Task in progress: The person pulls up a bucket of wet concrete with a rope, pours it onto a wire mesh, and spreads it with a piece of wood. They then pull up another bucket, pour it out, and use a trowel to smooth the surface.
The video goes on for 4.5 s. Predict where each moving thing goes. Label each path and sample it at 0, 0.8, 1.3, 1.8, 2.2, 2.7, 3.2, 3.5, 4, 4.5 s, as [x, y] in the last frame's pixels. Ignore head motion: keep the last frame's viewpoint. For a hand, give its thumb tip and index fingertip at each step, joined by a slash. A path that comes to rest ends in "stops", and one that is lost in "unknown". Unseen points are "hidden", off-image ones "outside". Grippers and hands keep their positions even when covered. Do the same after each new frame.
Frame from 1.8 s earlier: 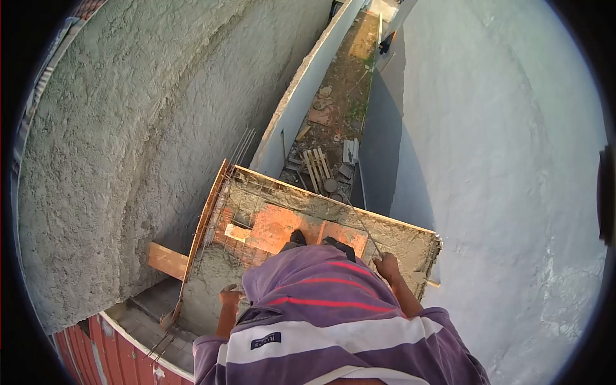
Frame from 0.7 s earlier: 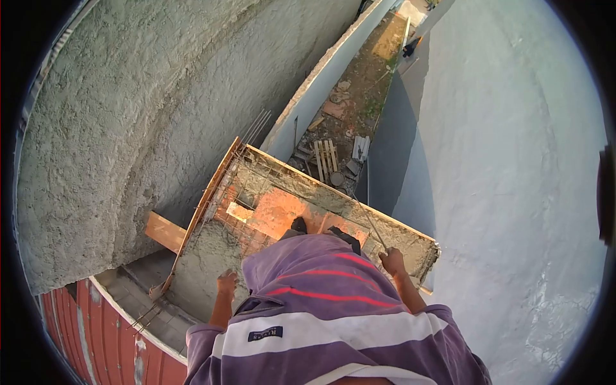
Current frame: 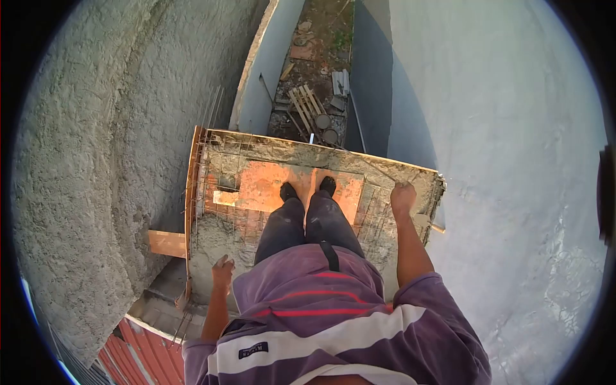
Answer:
long thin metal hook rod: [373, 166] [361, 133] [360, 132] [359, 132] [357, 130] [361, 127] [371, 129] [419, 119] [418, 121] [495, 154]
orange bucket with wire handle: [329, 137] [329, 137] [329, 137] [329, 137] [329, 137] [329, 137] [340, 123] [357, 120] [365, 129] [352, 148]
left hand: [233, 260]/[228, 255] [290, 213]/[278, 201] [290, 210]/[278, 198] [289, 208]/[278, 196] [289, 206]/[277, 194] [293, 210]/[280, 195] [295, 214]/[282, 201] [274, 222]/[265, 216] [206, 264]/[208, 265] [409, 150]/[408, 127]
right hand: [395, 186]/[396, 191] [374, 134]/[374, 138] [372, 139]/[374, 140] [372, 135]/[374, 137] [371, 133]/[374, 135] [374, 127]/[373, 131] [390, 131]/[392, 127] [465, 116]/[468, 110] [453, 113]/[453, 105] unknown

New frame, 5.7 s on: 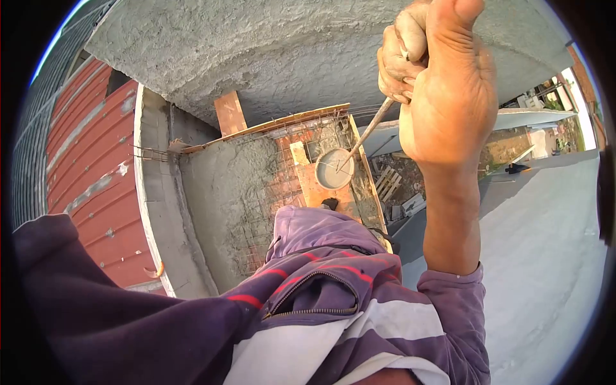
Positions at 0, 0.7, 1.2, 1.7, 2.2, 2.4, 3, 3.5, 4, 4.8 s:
long thin metal hook rod: [371, 127] [186, 132] [182, 107] [377, 52] [514, 174] [566, 245] [479, 238] [438, 228] [412, 227] [411, 230]
orange bucket with wire handle: [334, 168] [248, 171] [247, 168] [274, 170] stops
orange bucket with wire handle: [382, 207] [382, 207] [382, 207] [382, 207] [382, 207] [382, 207] [382, 207] [382, 207] [382, 207] [395, 208]
left hand: [89, 294]/[112, 260] [119, 317]/[126, 298] [98, 264]/[103, 248] [157, 12]/[165, 8] [560, 181]/[560, 168] [522, 233]/[520, 222] [445, 222]/[450, 213] [339, 196]/[339, 189] [336, 214]/[342, 203] [333, 219]/[339, 205]
right hand: outside/[421, 37] [181, 68]/[193, 96] [197, 106]/[206, 128] [393, 73]/[379, 99] unknown

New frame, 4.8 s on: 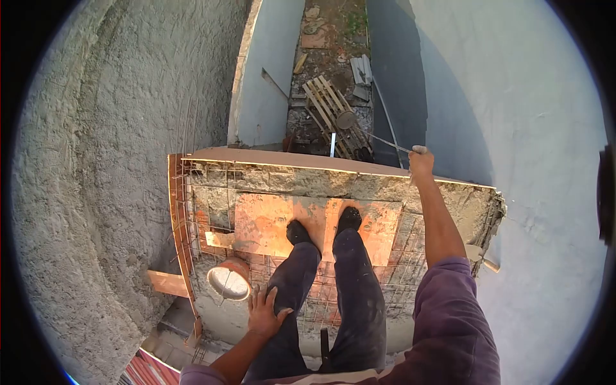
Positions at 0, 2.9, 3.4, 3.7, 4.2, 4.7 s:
orange bucket with wire handle: [346, 119] hidden [228, 245] stops

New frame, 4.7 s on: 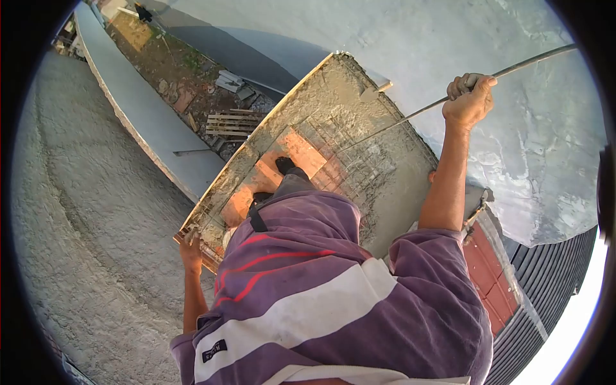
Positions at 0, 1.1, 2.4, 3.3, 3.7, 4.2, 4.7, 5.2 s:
long thin metal hook rod: [424, 110] [430, 98] hidden hidden hidden hidden hidden hidden
orange bucket with wire handle: [230, 237] [230, 237] [230, 237] [230, 237] [240, 241] [239, 251] [228, 238] [227, 241]
left hand: [196, 233]/[197, 231] [230, 276]/[231, 275] [321, 293]/[323, 286] [301, 300]/[303, 293] [276, 277]/[278, 270] [266, 247]/[263, 241] [237, 254]/[229, 250] [233, 259]/[225, 256]
right hand: [498, 79]/[472, 88] [457, 72]/[465, 86] [215, 245]/[211, 240] [223, 283]/[220, 280] [241, 259]/[233, 260] [241, 279]/[236, 272] [214, 290]/[213, 287] [209, 277]/[209, 273]

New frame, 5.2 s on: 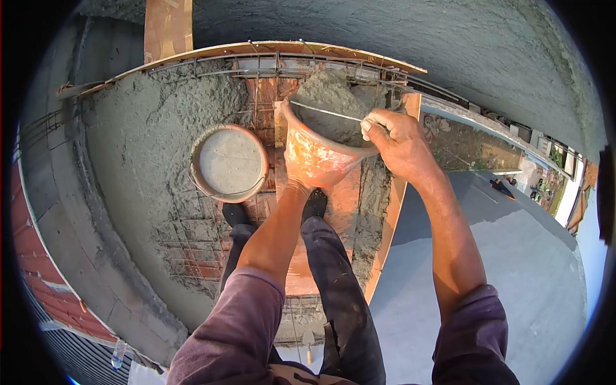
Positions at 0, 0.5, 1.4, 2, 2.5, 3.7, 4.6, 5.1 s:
orange bucket with wire handle: [229, 164] [229, 164] [229, 164] [229, 164] [229, 164] [227, 164] [251, 149] [249, 127]
orange bucket with wire handle: [325, 142] [331, 108] [291, 73] [418, 122] [352, 96] hidden hidden hidden
left hand: [296, 138]/[316, 128] [292, 124]/[316, 119] [238, 80]/[235, 96] [416, 154]/[409, 103] [341, 69]/[308, 58] [184, 225]/[190, 218] [201, 171]/[222, 147] [195, 159]/[223, 135]
right hand: [364, 125]/[368, 130] [367, 80]/[378, 85] [341, 68]/[352, 77] [402, 142]/[399, 142] [382, 137]/[380, 142] [201, 215]/[217, 210] [196, 161]/[203, 151] [206, 116]/[210, 106]

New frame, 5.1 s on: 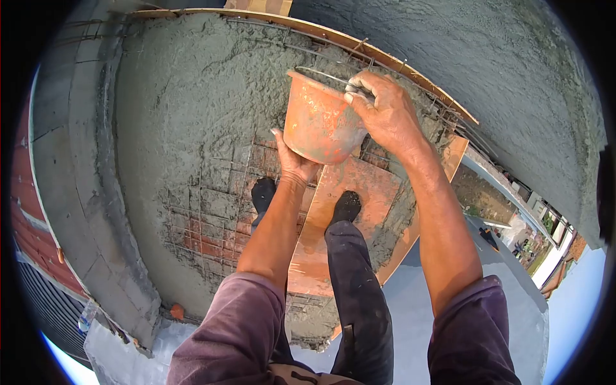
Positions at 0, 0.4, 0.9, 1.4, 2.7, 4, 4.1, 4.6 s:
orange bucket with wire handle: [325, 117] [344, 89] [423, 123] [460, 152] [337, 89] hidden hidden hidden
left hand: [270, 129]/[306, 116] [288, 90]/[311, 101] [409, 110]/[388, 117] [479, 160]/[458, 128] [314, 69]/[291, 68] unknown
right hand: [351, 96]/[354, 88] [399, 75]/[406, 79] [477, 130]/[480, 138] [497, 182]/[495, 184] [393, 130]/[392, 139] [333, 376]/[332, 370] [367, 368]/[368, 360] [482, 343]/[482, 338]

